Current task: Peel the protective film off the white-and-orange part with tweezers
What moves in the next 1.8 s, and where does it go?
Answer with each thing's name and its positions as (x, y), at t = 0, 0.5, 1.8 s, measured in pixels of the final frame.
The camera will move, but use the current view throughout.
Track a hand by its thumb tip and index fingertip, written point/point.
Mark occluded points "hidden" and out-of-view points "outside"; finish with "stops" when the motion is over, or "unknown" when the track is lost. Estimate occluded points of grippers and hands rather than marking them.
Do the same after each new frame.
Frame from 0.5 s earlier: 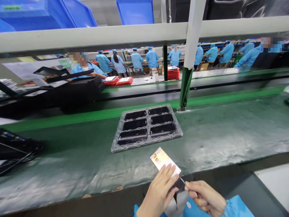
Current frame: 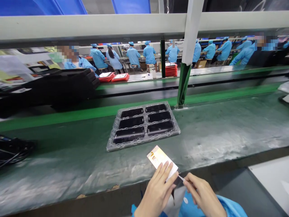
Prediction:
left hand: (172, 183)/(178, 171) (171, 183)/(172, 165) (161, 185)/(171, 167)

